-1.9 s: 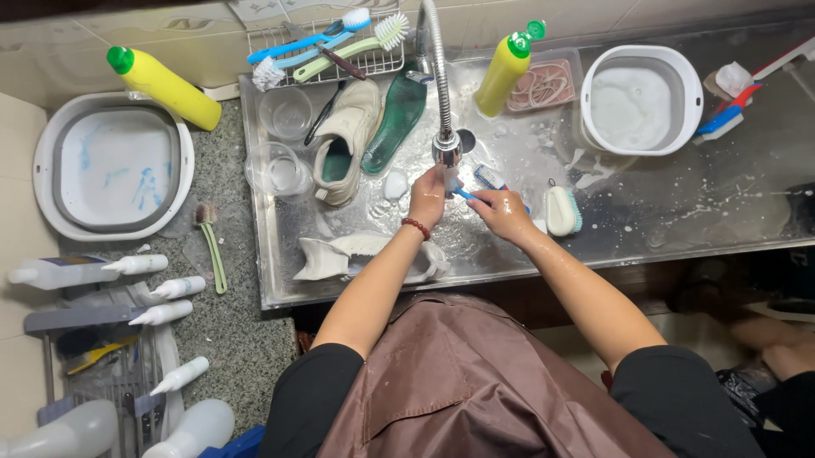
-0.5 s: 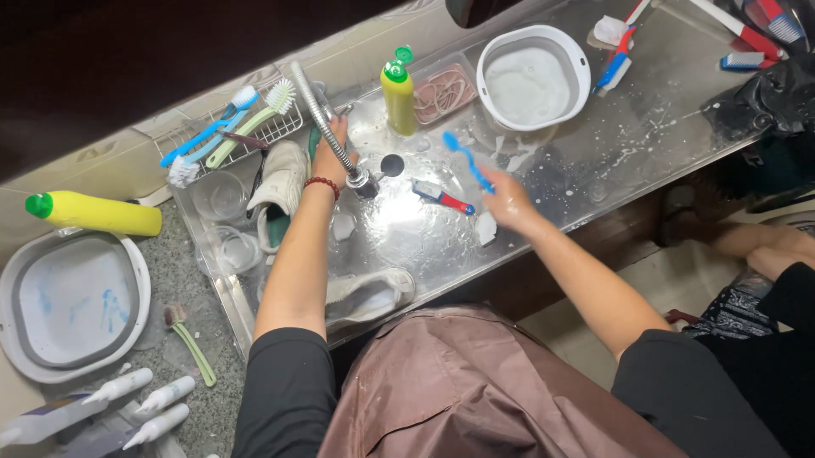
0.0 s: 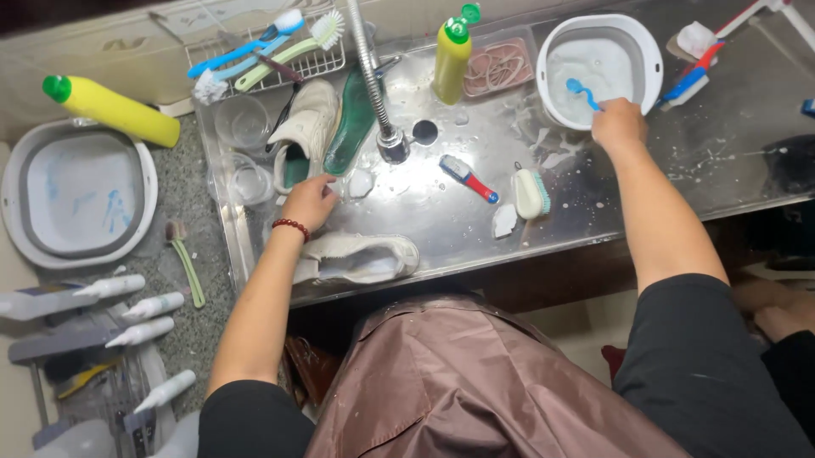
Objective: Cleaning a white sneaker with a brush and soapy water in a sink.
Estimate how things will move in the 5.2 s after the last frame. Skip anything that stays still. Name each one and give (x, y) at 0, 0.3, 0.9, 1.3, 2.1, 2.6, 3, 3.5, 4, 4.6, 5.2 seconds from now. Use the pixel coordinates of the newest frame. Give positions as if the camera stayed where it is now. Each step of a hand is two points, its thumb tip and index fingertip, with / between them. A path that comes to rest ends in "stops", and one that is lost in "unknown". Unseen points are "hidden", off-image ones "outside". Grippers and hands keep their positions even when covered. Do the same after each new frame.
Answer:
blue long-handled brush: (591, 99) (624, 70) (496, 152) (405, 240) (361, 247) (359, 240) (339, 252) (344, 230) (330, 257) (332, 248) (339, 251)
white sneaker without insole: (357, 258) (355, 257) (362, 255) (378, 242) (382, 247) (377, 238) (384, 233) (369, 232) (372, 238) (366, 240) (358, 241)
left hand: (334, 194)/(333, 180) (303, 256)/(284, 237) (302, 249)/(259, 230) (301, 225)/(274, 225) (303, 227)/(279, 236) (277, 226)/(278, 222) (275, 232)/(292, 210) (245, 232)/(282, 208) (246, 233)/(285, 210) (286, 226)/(290, 216) (278, 229)/(281, 225)
right hand: (595, 117)/(597, 110) (633, 105)/(633, 83) (516, 184)/(512, 163) (425, 255)/(417, 236) (395, 253)/(369, 239) (397, 258)/(379, 247) (350, 257)/(340, 243) (365, 250)/(350, 233) (351, 263)/(332, 250) (346, 282)/(330, 255) (372, 269)/(353, 261)

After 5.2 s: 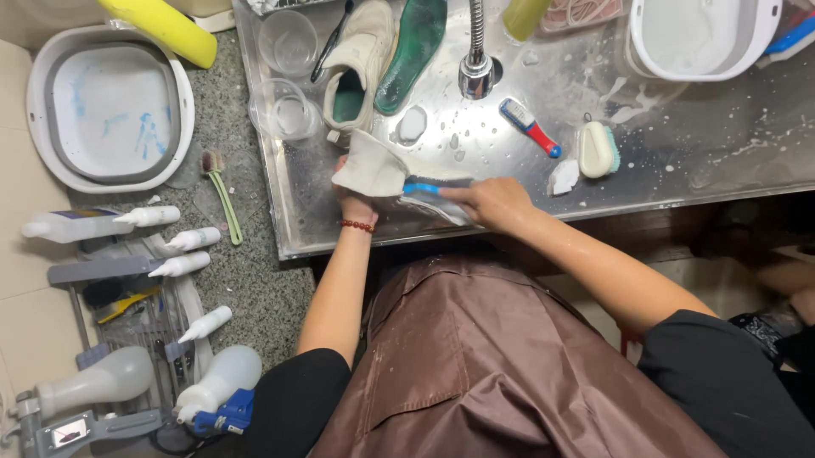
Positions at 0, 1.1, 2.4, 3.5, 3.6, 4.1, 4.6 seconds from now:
blue long-handled brush: (427, 190) (434, 187) (534, 170) (529, 153) (508, 157) (494, 171) (494, 134)
white sneaker without insole: (407, 182) (416, 179) (416, 169) (474, 167) (484, 165) (484, 161) (487, 174)
left hand: (360, 161)/(362, 156) (363, 159)/(361, 151) (358, 174)/(355, 164) (462, 133)/(456, 117) (466, 140)/(459, 124) (467, 151)/(460, 139) (469, 160)/(459, 136)
right hand: (460, 211)/(440, 201) (468, 207)/(458, 195) (554, 203)/(540, 188) (536, 180)/(542, 156) (512, 195)/(515, 170) (499, 190)/(497, 169) (498, 162)/(497, 148)

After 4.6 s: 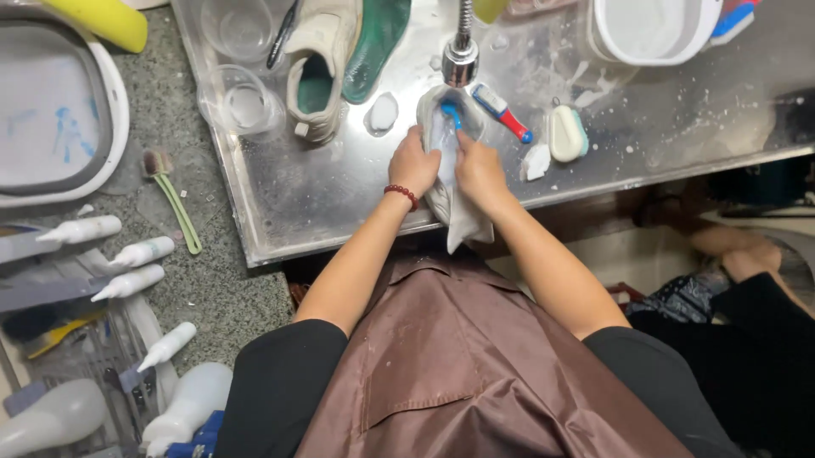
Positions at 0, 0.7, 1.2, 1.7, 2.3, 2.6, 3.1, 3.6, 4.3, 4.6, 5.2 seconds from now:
blue long-handled brush: (456, 122) (430, 181) (449, 147) (453, 180) (446, 170) (469, 170) (458, 160) (494, 167) (486, 165) (468, 169) (460, 175)
white sneaker without insole: (451, 163) (433, 165) (444, 166) (438, 160) (436, 178) (449, 187) (457, 183) (467, 180) (472, 177) (476, 185) (472, 184)
left hand: (432, 149)/(420, 125) (419, 145)/(397, 109) (415, 143)/(401, 115) (403, 140)/(394, 121) (419, 111)/(418, 90) (426, 114)/(425, 112) (420, 123)/(430, 125) (421, 129)/(432, 131) (435, 141)/(432, 138) (443, 154)/(446, 153) (447, 163)/(442, 162)
right hand: (462, 151)/(459, 136) (440, 195)/(436, 179) (462, 194)/(456, 166) (469, 206)/(458, 176) (466, 192)/(454, 177) (494, 189)/(465, 169) (494, 187)/(459, 166) (518, 181)/(492, 165) (526, 178)/(490, 164) (513, 166)/(475, 163) (500, 166)/(464, 169)

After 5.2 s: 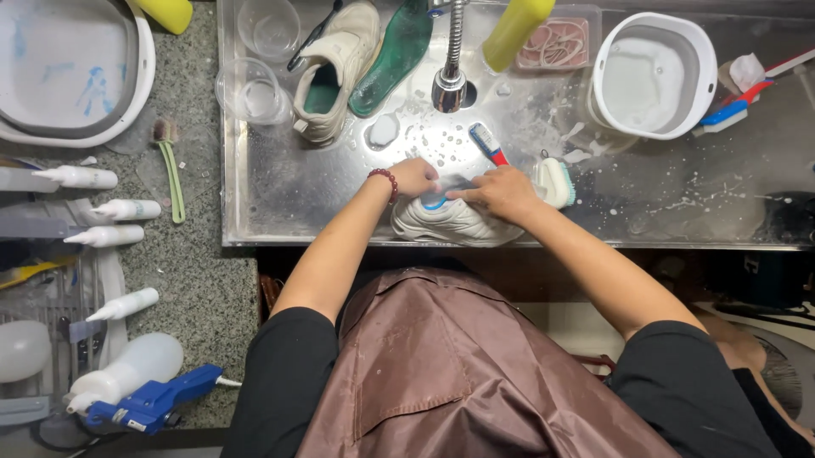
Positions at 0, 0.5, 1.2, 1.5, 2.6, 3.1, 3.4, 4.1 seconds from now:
blue long-handled brush: (446, 200) (457, 192) (438, 197) (436, 203) (457, 182) (460, 201) (453, 199) (440, 164)
right hand: (483, 199)/(450, 195) (490, 186)/(469, 179) (463, 198)/(456, 188) (459, 210)/(476, 208) (476, 183)/(499, 186) (463, 207)/(482, 201) (458, 205)/(479, 203) (460, 167)/(485, 161)

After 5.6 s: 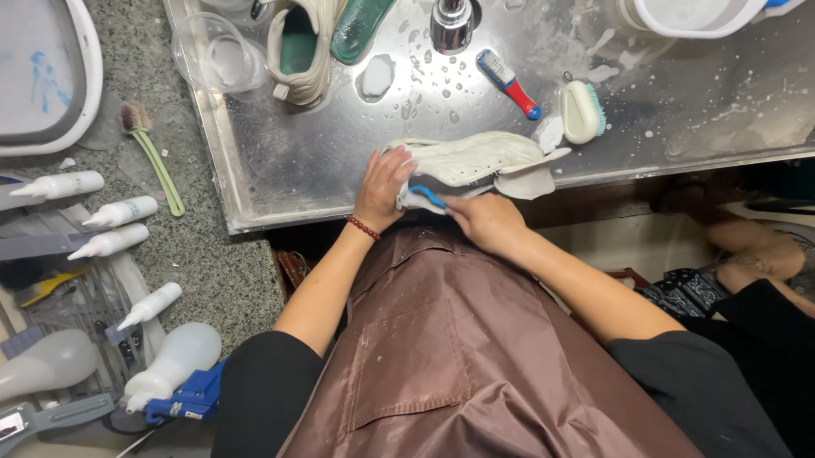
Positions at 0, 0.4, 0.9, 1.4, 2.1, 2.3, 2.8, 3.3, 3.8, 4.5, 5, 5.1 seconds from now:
blue long-handled brush: (434, 200) (468, 212) (453, 199) (432, 195) (435, 201) (455, 185) (447, 193) (430, 202) (419, 192) (422, 203) (430, 182) (430, 169)
white sneaker without insole: (469, 165) (467, 150) (474, 158) (481, 153) (488, 147) (492, 158) (492, 150) (489, 150) (486, 139) (489, 147) (467, 112) (461, 96)
left hand: (416, 194)/(414, 162) (410, 183)/(408, 149) (405, 189)/(413, 152) (433, 186)/(415, 142) (437, 179)/(420, 142) (438, 195)/(430, 148) (422, 182)/(424, 138) (399, 142)/(422, 128) (395, 144)/(417, 129) (434, 147)/(435, 129) (414, 127)/(420, 119) (411, 126)/(420, 124)
right hand: (459, 218)/(451, 205) (495, 236)/(481, 219) (473, 219)/(462, 202) (442, 206)/(433, 195) (447, 210)/(440, 198) (482, 200)/(465, 190) (449, 210)/(436, 193) (427, 221)/(426, 195) (419, 215)/(425, 189) (419, 207)/(414, 204) (425, 193)/(427, 171) (427, 185)/(433, 162)

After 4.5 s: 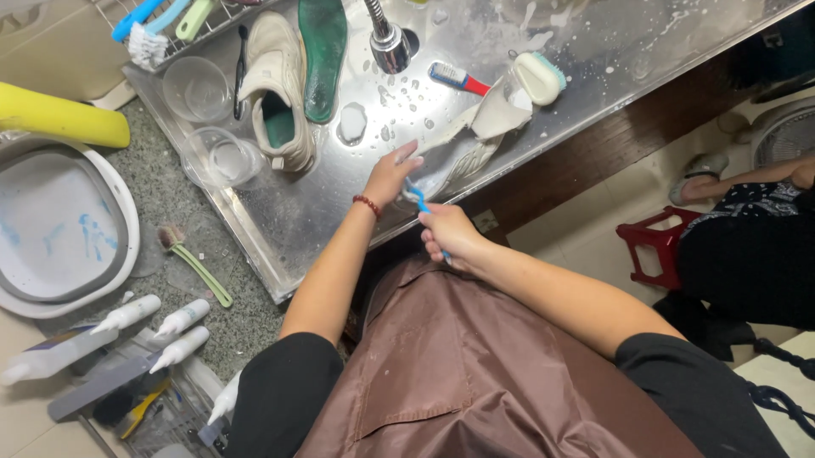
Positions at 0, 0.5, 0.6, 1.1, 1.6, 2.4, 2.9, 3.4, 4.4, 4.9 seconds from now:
blue long-handled brush: (424, 210) (423, 189) (419, 178) (415, 181) (414, 158) (415, 156) (415, 171) (423, 140) (433, 127) (429, 155)
white sneaker without insole: (466, 140) (437, 119) (426, 107) (423, 111) (427, 105) (421, 111) (421, 107) (418, 110) (415, 114) (403, 112)
left hand: (418, 159)/(414, 144) (395, 149)/(399, 140) (393, 149)/(401, 145) (376, 135)/(395, 129) (377, 131)/(401, 126) (396, 133)/(393, 122) (388, 121)/(395, 117) (404, 133)/(402, 115) (410, 163)/(404, 116) (422, 159)/(404, 113)
right hand: (422, 215)/(418, 214) (421, 200)/(418, 180) (421, 192)/(420, 171) (415, 194)/(418, 172) (412, 182)/(415, 162) (411, 174)/(414, 157) (416, 181)/(419, 164) (425, 162)/(425, 144) (453, 168)/(445, 151) (430, 177)/(425, 156)

